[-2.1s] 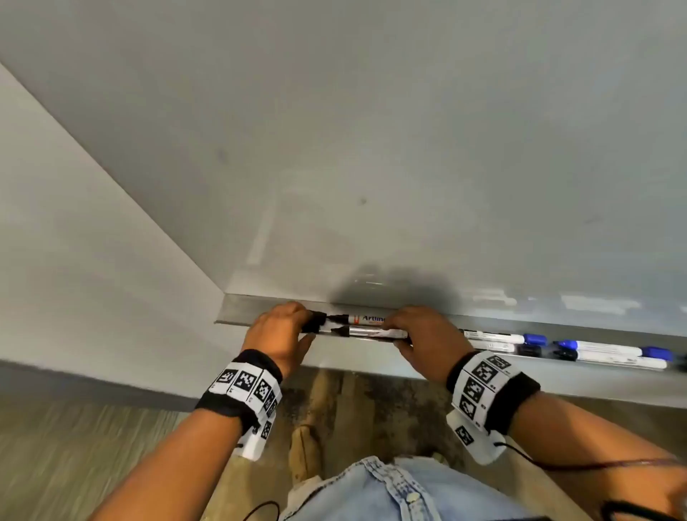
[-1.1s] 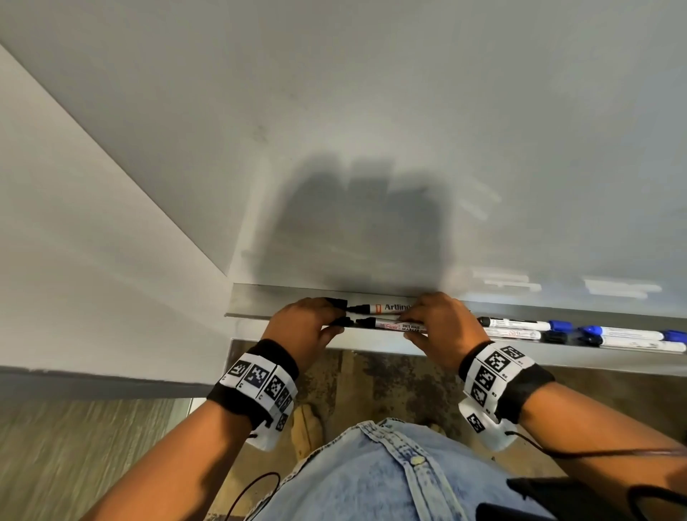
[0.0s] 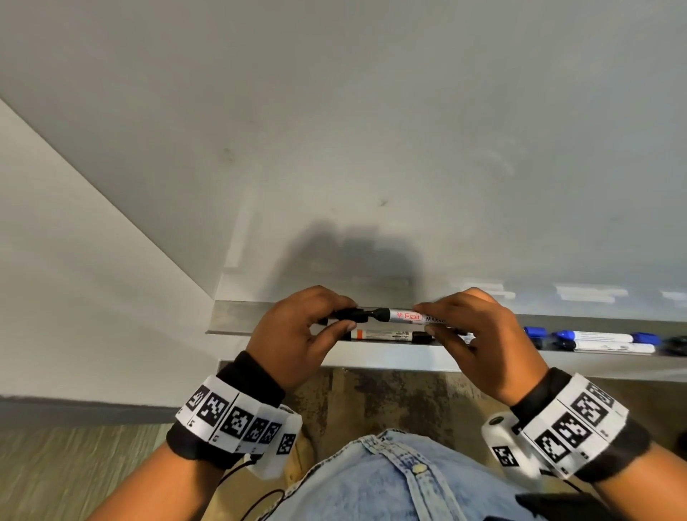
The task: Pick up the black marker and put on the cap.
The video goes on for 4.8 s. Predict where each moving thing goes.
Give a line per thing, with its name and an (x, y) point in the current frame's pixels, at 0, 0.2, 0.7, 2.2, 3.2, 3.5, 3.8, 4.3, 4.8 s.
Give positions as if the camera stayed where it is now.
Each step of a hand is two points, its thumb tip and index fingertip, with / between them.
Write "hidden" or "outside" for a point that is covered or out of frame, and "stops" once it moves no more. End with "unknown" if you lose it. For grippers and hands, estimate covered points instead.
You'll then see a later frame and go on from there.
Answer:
black marker with pink-red label: (413, 316) (413, 317) (402, 321) (359, 353) (341, 333) (347, 334) (346, 329) stops
black marker with orange band: (376, 335) (376, 335) (376, 335) (366, 334) (395, 343) (401, 335) (401, 334) (398, 330) (401, 327)
black marker cap: (351, 315) (353, 318) (344, 320) (316, 354) (303, 332) (313, 332) stops
black marker cap: (316, 318) (316, 318) (316, 318) (316, 318) (316, 318) (316, 318) (319, 318) (316, 315) (304, 329)
left hand: (353, 319)/(357, 306) (355, 323)/(358, 308) (348, 325)/(351, 311) (310, 357)/(314, 347) (300, 333)/(304, 324) (309, 328)/(311, 322) (310, 315)/(314, 310) (308, 311)/(312, 309) (317, 334)/(318, 324)
right hand: (433, 326)/(416, 306) (432, 327)/(415, 307) (425, 324)/(406, 308) (395, 337)/(385, 332) (417, 356)/(409, 345) (422, 348)/(416, 337) (423, 346)/(417, 335) (420, 344)/(413, 331) (425, 339)/(419, 324)

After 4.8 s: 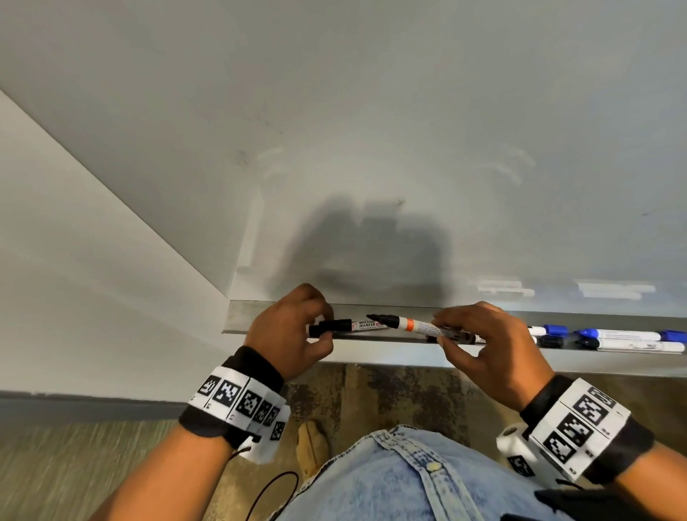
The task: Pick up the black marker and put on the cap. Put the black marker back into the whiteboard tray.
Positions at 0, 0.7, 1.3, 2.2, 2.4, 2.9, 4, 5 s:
black marker with orange band: (418, 327) (411, 330) (406, 334) (363, 330) (353, 321) (343, 316) (391, 321) (391, 321)
black marker cap: (319, 329) (355, 328) (364, 332) (329, 331) (317, 324) (314, 318) (327, 322) (327, 322)
left hand: (332, 334)/(333, 324) (356, 335)/(365, 318) (360, 336)/(365, 320) (323, 337)/(328, 326) (310, 326)/(316, 318) (301, 321)/(311, 312) (459, 359)/(446, 340) (452, 342)/(444, 327)
right hand: (443, 340)/(436, 324) (438, 337)/(428, 324) (432, 338)/(418, 326) (390, 353)/(391, 339) (377, 357)/(374, 324) (367, 355)/(369, 316) (524, 351)/(514, 334) (514, 353)/(512, 335)

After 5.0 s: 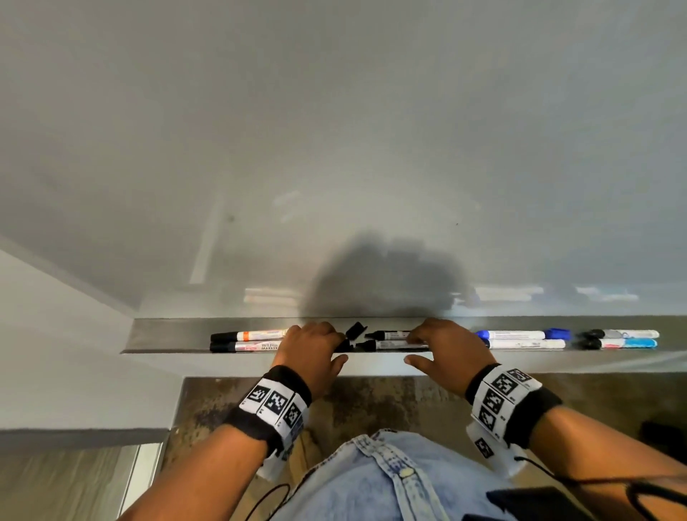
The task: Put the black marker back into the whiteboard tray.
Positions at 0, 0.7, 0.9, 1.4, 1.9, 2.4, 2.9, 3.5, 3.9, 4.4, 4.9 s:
black marker with fine-print label: (394, 345) (399, 346) (404, 344) (414, 332) (411, 333) (404, 337) (400, 353) (359, 336) (356, 340) (362, 344) (372, 345)
black marker with black-and-white barrel: (399, 335) (399, 335) (399, 335) (399, 335) (399, 335) (399, 335) (399, 335) (401, 345) (405, 340) (415, 341) (427, 347)
black marker cap: (345, 346) (346, 345) (347, 334) (359, 334) (356, 332) (368, 338) (358, 354) (323, 341) (325, 341) (328, 344) hidden
left hand: (348, 351)/(346, 336) (348, 348)/(351, 338) (351, 339)/(357, 327) (352, 338)/(358, 324) (350, 334)/(355, 321) (358, 339)/(363, 327) (351, 358)/(353, 349) (317, 344)/(323, 339) (317, 344)/(322, 343) (337, 345)/(328, 343) (362, 320)/(344, 326)
right hand: (403, 357)/(406, 340) (410, 357)/(414, 346) (417, 352)/(419, 344) (430, 340)/(421, 324) (429, 338)/(419, 322) (418, 340)/(408, 327) (405, 370)/(397, 339) (411, 338)/(399, 334) (421, 347)/(411, 340) (431, 348)/(423, 339) (442, 357)/(433, 346)

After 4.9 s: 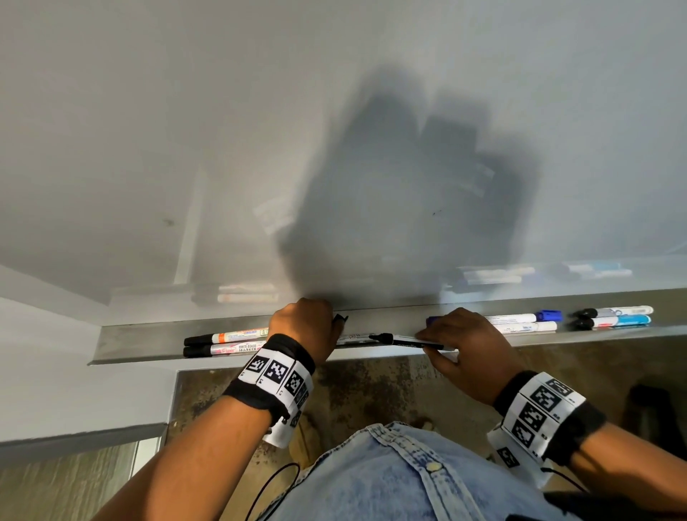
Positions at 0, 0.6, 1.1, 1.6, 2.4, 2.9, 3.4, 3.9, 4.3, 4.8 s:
black marker with black-and-white barrel: (412, 341) (422, 339) (405, 339) (384, 344) (376, 331) (378, 337) (372, 358) (345, 323) (344, 328) (349, 330)
black marker cap with clip: (339, 321) (347, 325) (335, 339) (337, 351) (336, 338) (338, 342) (328, 363) (306, 325) (307, 332) (310, 332)
left hand: (343, 314)/(325, 321) (354, 329)/(347, 323) (335, 340)/(336, 330) (336, 352)/(338, 343) (335, 340)/(334, 328) (335, 345)/(335, 331) (323, 369)/(326, 350) (294, 352)/(297, 318) (290, 357)/(298, 326) (300, 339)/(301, 327)
right hand: (427, 350)/(419, 338) (436, 349)/(428, 336) (428, 345)/(416, 332) (405, 347)/(391, 331) (400, 329)/(380, 316) (400, 336)/(380, 323) (396, 367)/(408, 358) (377, 349)/(370, 320) (369, 357)/(364, 321) (375, 343)/(367, 323)

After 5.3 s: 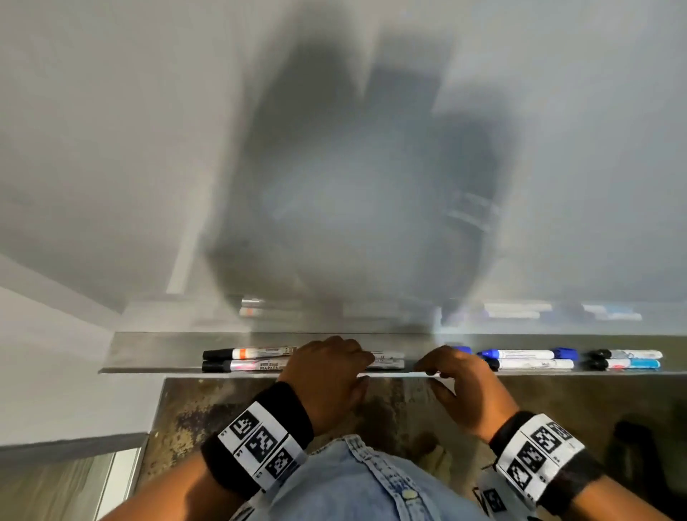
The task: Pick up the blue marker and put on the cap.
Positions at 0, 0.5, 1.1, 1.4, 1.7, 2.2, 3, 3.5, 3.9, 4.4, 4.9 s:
black marker with white barrel: (530, 364) (530, 364) (530, 364) (537, 368) (540, 369) (545, 363) (542, 364) (544, 381) (532, 361) (484, 374) (467, 366)
blue marker: (516, 353) (516, 353) (517, 348) (518, 351) (518, 360) (528, 364) (548, 374) (548, 374) (548, 374) (530, 363) (517, 360)
black marker cap: hidden (474, 367) (472, 366) (470, 367) (470, 365) (480, 365) (495, 361) (502, 375) (500, 360) (456, 372) (444, 367)
left hand: (373, 377)/(377, 360) (474, 376)/(468, 357) (476, 371)/(474, 357) (471, 367)/(473, 353) (474, 366)/(477, 357) (482, 374)/(489, 365) (495, 367)/(489, 351) (501, 374)/(494, 367) (498, 365)/(495, 351) (448, 373)/(457, 365) (439, 368)/(440, 366)
right hand: (433, 384)/(418, 373) (533, 380)/(522, 366) (533, 373)/(519, 353) (534, 374)/(518, 356) (537, 374)/(523, 360) (543, 369)/(529, 354) (544, 371)/(529, 355) (551, 391)/(543, 382) (542, 371)/(539, 359) (531, 367)/(517, 352) (521, 362)/(506, 354)

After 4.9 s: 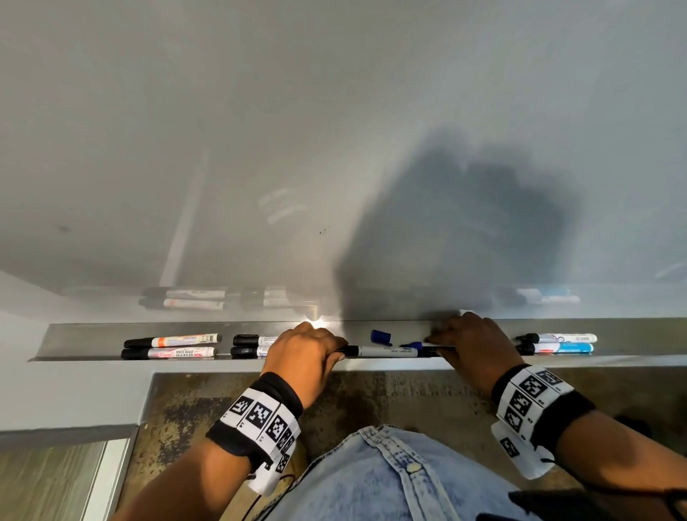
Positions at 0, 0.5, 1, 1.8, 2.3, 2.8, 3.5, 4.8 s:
blue marker: (434, 345) (435, 335) (440, 337) (460, 345) (447, 347) (409, 338) (400, 345) (392, 348)
blue marker cap: (381, 337) (381, 337) (381, 336) (389, 337) (379, 340) (344, 344) (354, 347) (352, 348)
left hand: (343, 352)/(346, 350) (349, 350)/(352, 343) (375, 345)/(369, 338) (385, 332)/(382, 332) (376, 349)/(379, 335) (341, 353)/(344, 337) (352, 347)/(359, 333) (347, 352)/(346, 335)
right hand: (437, 347)/(425, 339) (440, 341)/(432, 328) (443, 344)/(437, 331) (462, 351)/(453, 336) (444, 354)/(436, 338) (417, 344)/(403, 330) (406, 346)/(390, 332) (427, 360)/(424, 349)

